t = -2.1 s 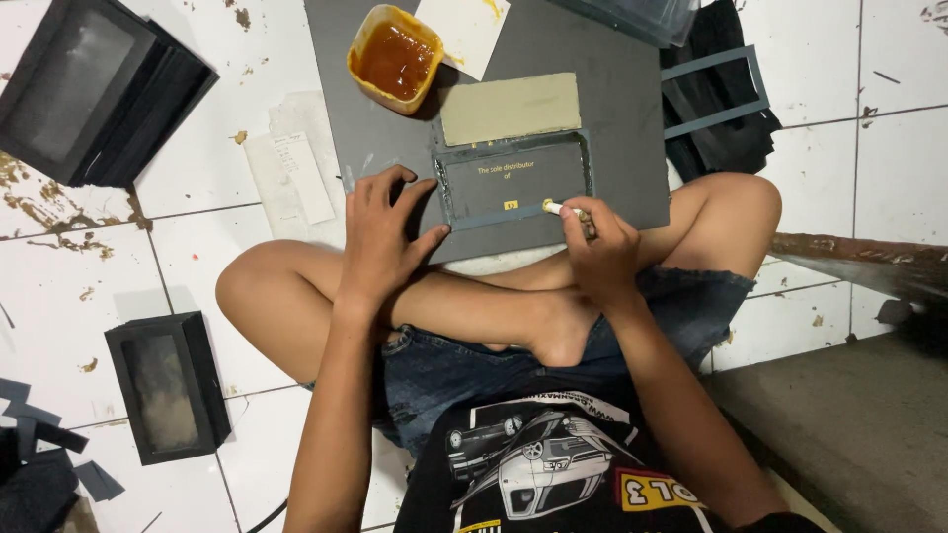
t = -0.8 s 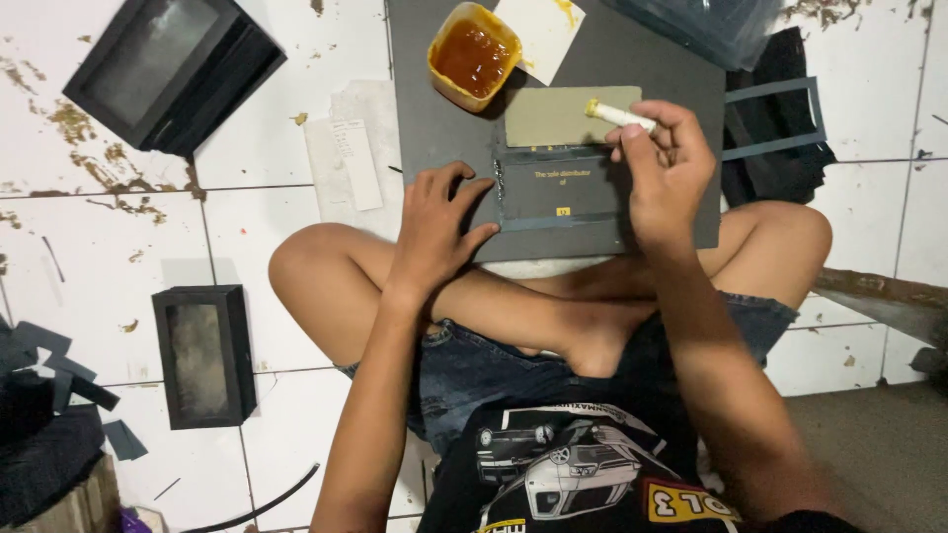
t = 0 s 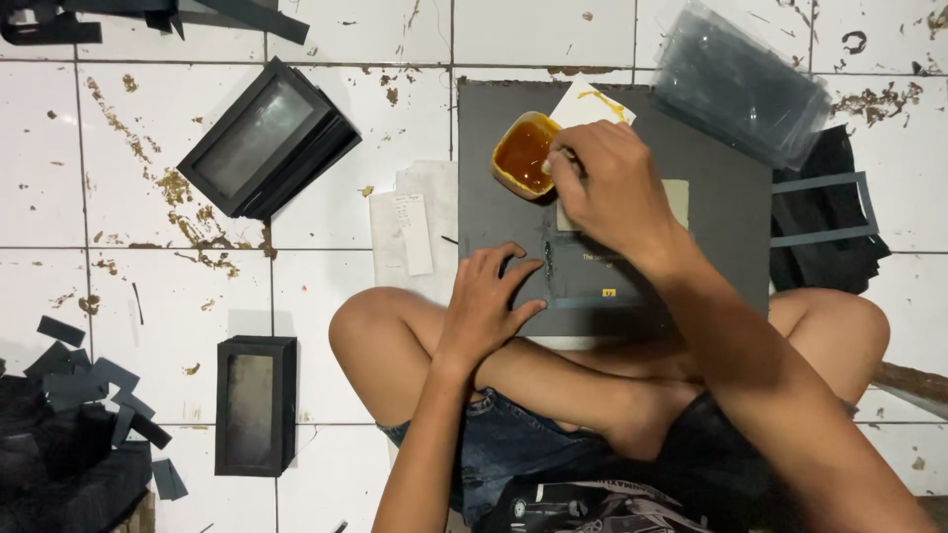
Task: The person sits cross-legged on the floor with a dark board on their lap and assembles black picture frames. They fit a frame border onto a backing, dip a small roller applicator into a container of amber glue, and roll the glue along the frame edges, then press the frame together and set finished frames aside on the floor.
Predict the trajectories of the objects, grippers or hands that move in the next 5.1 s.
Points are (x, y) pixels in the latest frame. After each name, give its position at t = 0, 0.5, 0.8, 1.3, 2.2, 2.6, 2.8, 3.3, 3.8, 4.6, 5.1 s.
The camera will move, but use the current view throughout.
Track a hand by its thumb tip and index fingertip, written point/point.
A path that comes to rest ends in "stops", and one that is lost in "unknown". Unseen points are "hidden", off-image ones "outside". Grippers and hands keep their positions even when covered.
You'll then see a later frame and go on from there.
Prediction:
white glue applicator: (557, 160) (647, 273) (701, 303) (653, 296) (567, 300) (601, 306) (586, 307) (670, 300) (736, 296) (631, 151) (615, 151)
stack of clear plastic sheets: (739, 87) (739, 87) (739, 87) (739, 87) (739, 87) (739, 87) (739, 87) (739, 87) (739, 87) (739, 87) (801, 53)
left hand: (541, 305)/(542, 265) (546, 303)/(543, 264) (546, 302)/(550, 265) (546, 301)/(548, 266) (544, 304)/(544, 266) (545, 307)/(544, 267) (544, 308)/(546, 267) (547, 307)/(550, 265) (552, 305)/(553, 264) (546, 280)/(547, 256) (539, 280)/(536, 257)
right hand: (554, 152)/(553, 149) (671, 253)/(657, 255) (728, 306)/(722, 298) (667, 299)/(665, 294) (573, 301)/(571, 297) (605, 308)/(604, 302) (592, 314)/(592, 308) (677, 304)/(678, 303) (741, 299)/(748, 296) (646, 163)/(646, 148) (743, 131)/(768, 90)

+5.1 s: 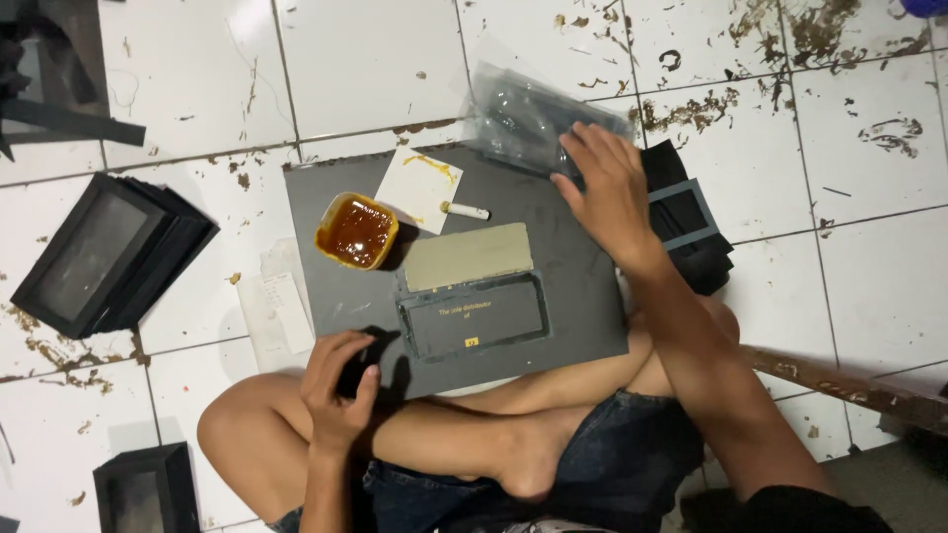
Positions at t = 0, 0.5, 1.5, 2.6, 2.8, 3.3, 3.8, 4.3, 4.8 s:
clear plastic sheet: hidden hidden hidden (470, 389) (467, 397) (472, 365) (480, 344) (464, 337) (455, 330)
stack of clear plastic sheets: (542, 124) (529, 124) (546, 195) (557, 208) stops
left hand: (377, 365)/(369, 342) (475, 334)/(474, 316) (517, 338)/(531, 319) (389, 381)/(401, 368) (389, 399)/(385, 387) (399, 376)/(407, 367) (399, 347)/(406, 344) stops
right hand: (558, 176)/(566, 137) (547, 138)/(577, 84) (572, 199)/(586, 162) (540, 382)/(528, 352) (537, 384)/(530, 372) (548, 341)/(547, 311) (556, 329)/(552, 310) (536, 326)/(529, 307) (523, 328)/(515, 305)

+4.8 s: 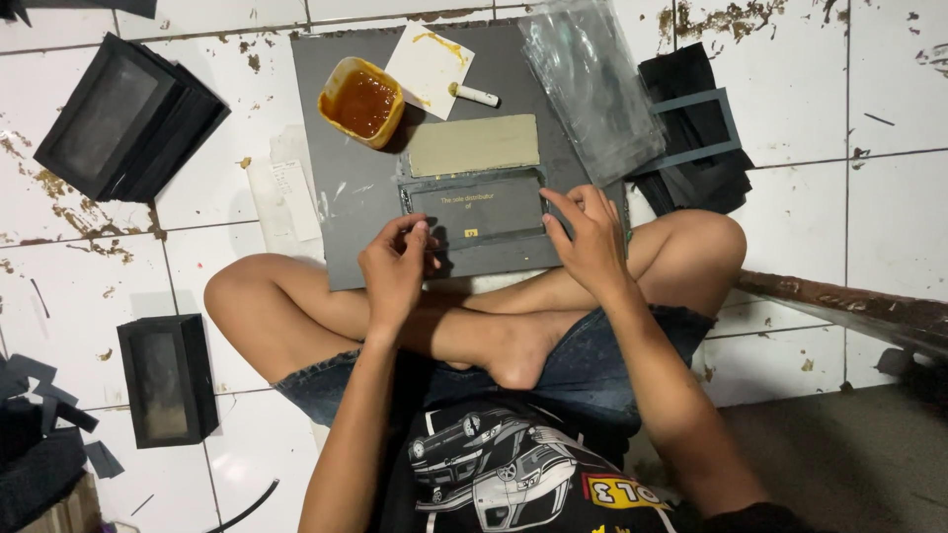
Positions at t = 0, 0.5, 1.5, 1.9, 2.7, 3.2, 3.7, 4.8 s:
left hand: (421, 227)/(425, 222) (408, 231)/(410, 232) (394, 225)/(400, 209) (402, 192)/(391, 188) (378, 200)/(383, 181) (409, 241)/(400, 196) (397, 209)/(406, 187) (401, 207)/(401, 185)
right hand: (546, 218)/(541, 194) (546, 218)/(541, 194) (553, 213)/(546, 192) (471, 228)/(455, 210) (428, 282)/(409, 249) (520, 264)/(511, 228) (466, 237)/(458, 198) (549, 202)/(544, 164)

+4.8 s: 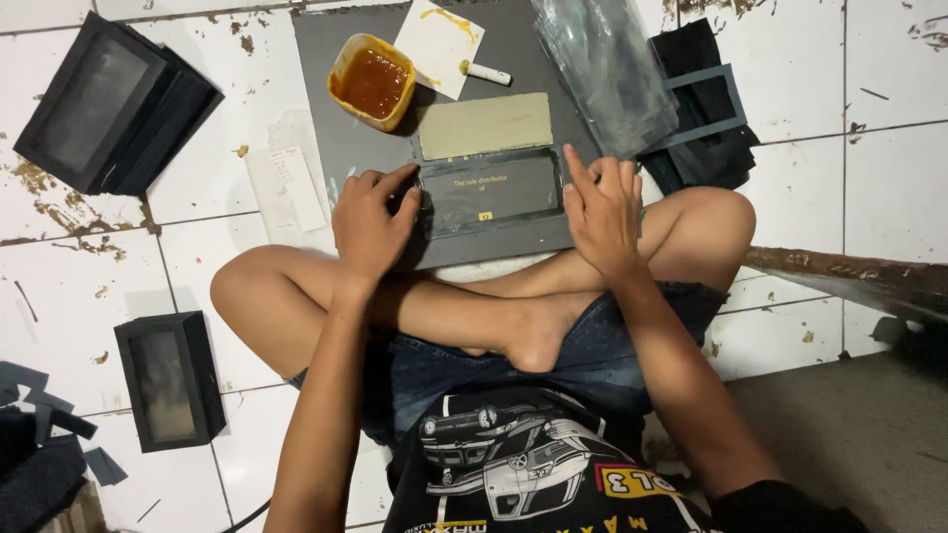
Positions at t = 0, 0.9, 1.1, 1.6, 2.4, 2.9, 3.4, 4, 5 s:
black rectangular frame border: (489, 194) (489, 196) (489, 196) (488, 192) (491, 189) (502, 188) (519, 194) (513, 196) (505, 207)
clear plastic sheet: (489, 194) (489, 196) (489, 196) (489, 192) (491, 189) (502, 188) (519, 194) (513, 196) (505, 207)
left hand: (417, 193)/(416, 170) (532, 180)/(548, 168) (532, 180)/(551, 164) (539, 178)/(553, 154) (391, 228)/(390, 209) (431, 191)/(423, 165) (464, 208)/(459, 198) (443, 250)/(448, 249) (432, 211)/(431, 193)
right hand: (567, 186)/(562, 147) (583, 190)/(575, 156) (586, 201)/(571, 166) (588, 240)/(569, 207) (601, 218)/(612, 198) (610, 231)/(612, 229) (606, 210)/(606, 194) (589, 188)/(596, 161) (455, 234)/(452, 185)

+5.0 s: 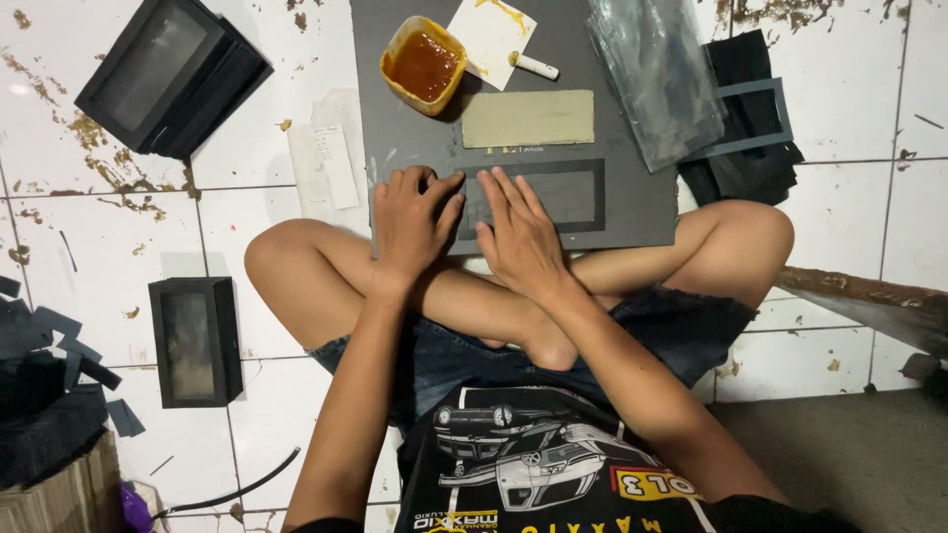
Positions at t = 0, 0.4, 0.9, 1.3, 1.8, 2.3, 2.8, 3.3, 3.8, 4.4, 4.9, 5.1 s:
left hand: (459, 197)/(460, 179) (458, 196)/(459, 178) (457, 195)/(456, 178) (456, 196)/(456, 179) (458, 193)/(456, 177) (461, 193)/(459, 177) (459, 193)/(456, 178) (469, 228)/(459, 165) (473, 233)/(463, 176) (471, 199)/(473, 157) (467, 191)/(465, 163) (478, 175)/(473, 166)
right hand: (481, 222)/(482, 172) (564, 200)/(579, 154) (599, 201)/(599, 155) (615, 195)/(607, 159) (628, 235)/(638, 196) (624, 246)/(619, 213) (592, 194)/(591, 161) (518, 268)/(517, 219) (579, 271)/(599, 218) (595, 239)/(617, 190) (635, 232)/(671, 188) (640, 235)/(675, 195)

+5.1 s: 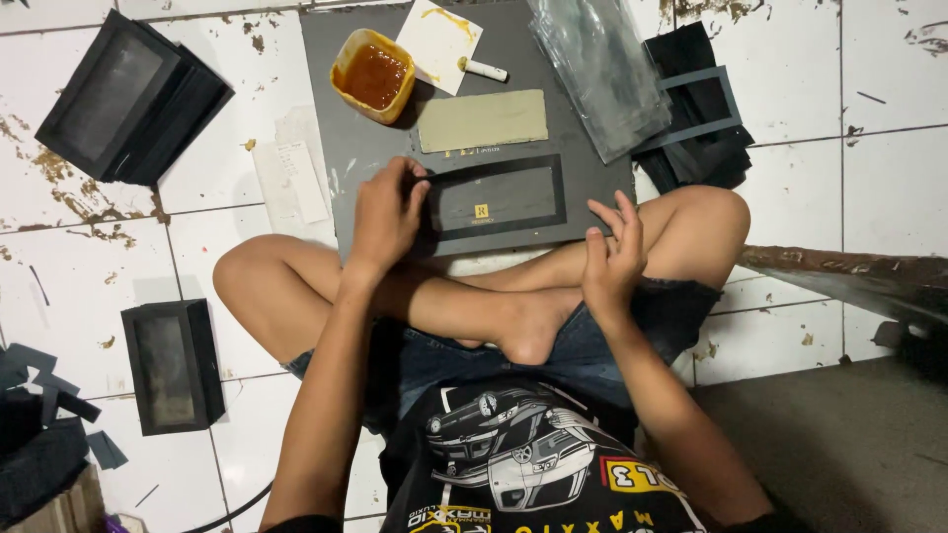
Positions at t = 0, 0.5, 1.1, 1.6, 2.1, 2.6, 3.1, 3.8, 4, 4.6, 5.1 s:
black rectangular frame border: (493, 198) (523, 219) (475, 208) (477, 212) (384, 245) (213, 363) (183, 379) (187, 378) (196, 378) (193, 368) (201, 360)
clear plastic sheet: (493, 198) (523, 219) (475, 208) (477, 212) (384, 245) (213, 363) (183, 379) (187, 378) (196, 378) (193, 368) (201, 360)
left hand: (428, 186)/(422, 178) (436, 229)/(437, 225) (407, 261)/(395, 230) (423, 259)/(425, 245) (287, 297)/(293, 293) (127, 470)/(157, 450) (154, 455)/(161, 446) (166, 449)/(168, 447) (151, 471)/(150, 466) (206, 419)/(156, 449) (231, 326)/(145, 320)
right hand: (590, 233)/(618, 193) (657, 207)/(649, 188) (579, 218)/(585, 193) (564, 233)/(573, 204) (519, 224)/(472, 208) (234, 289)/(200, 249) (191, 316)/(161, 307) (180, 320)/(156, 307) (177, 314)/(159, 298) (188, 304)/(179, 284) (173, 280)/(204, 276)

